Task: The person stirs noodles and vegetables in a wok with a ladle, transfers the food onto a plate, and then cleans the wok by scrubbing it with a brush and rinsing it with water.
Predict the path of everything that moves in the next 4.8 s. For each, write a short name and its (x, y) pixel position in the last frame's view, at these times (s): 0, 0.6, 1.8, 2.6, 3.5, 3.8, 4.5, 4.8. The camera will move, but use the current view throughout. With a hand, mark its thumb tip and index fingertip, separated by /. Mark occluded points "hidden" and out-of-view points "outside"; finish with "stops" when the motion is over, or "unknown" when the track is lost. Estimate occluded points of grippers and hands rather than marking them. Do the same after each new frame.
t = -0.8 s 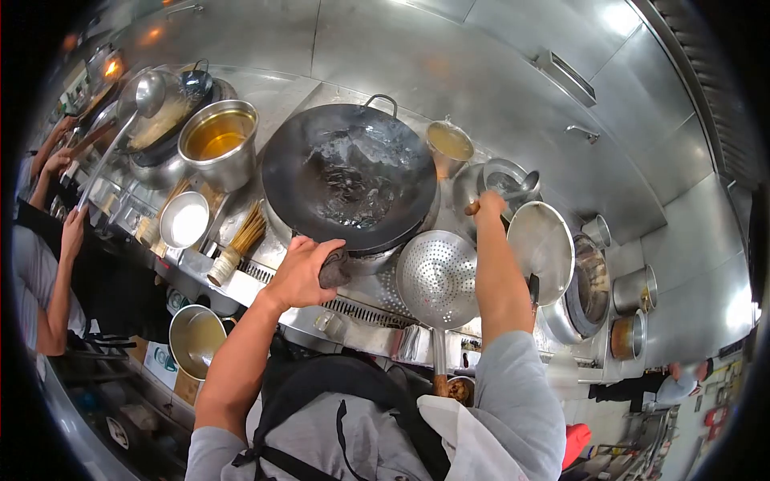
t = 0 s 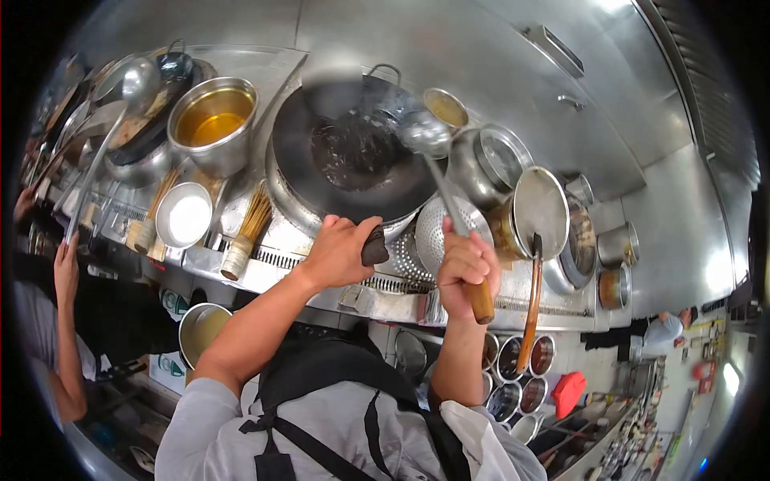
steel ladle with wooden grip: (442, 190) (464, 298) (454, 295) stops
dark folded cloth: (374, 247) (373, 248) (377, 245) (208, 271) (304, 274) (365, 244) (372, 248) (372, 246)
bamboo wok brush: (247, 233) (247, 233) (247, 233) (247, 233) (445, 263) (426, 286) (351, 113) (389, 182)
left hand: (367, 266)/(378, 220) (368, 264)/(380, 220) (376, 259)/(381, 219) (208, 263)/(204, 260) (315, 280)/(301, 244) (362, 263)/(371, 214) (367, 264)/(374, 215) (370, 264)/(374, 218)
right hand: (475, 234)/(458, 219) (434, 353)/(458, 337) (401, 400)/(393, 396) (234, 243)/(259, 220) (412, 315)/(445, 278) (434, 325)/(431, 305) (362, 113)/(371, 110) (406, 190)/(405, 175)

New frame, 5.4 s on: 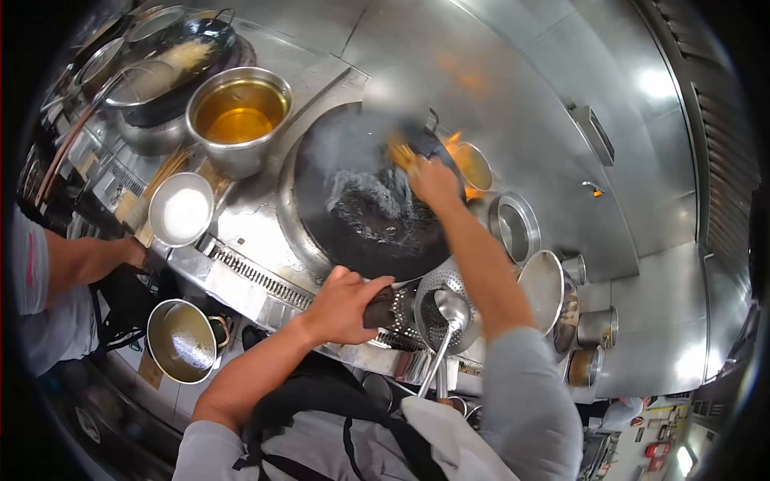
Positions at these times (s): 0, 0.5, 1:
bamboo wok brush: (408, 161) (400, 246) (379, 186)
right hand: (410, 182)/(419, 176) (419, 236)/(411, 220) (398, 191)/(398, 183)

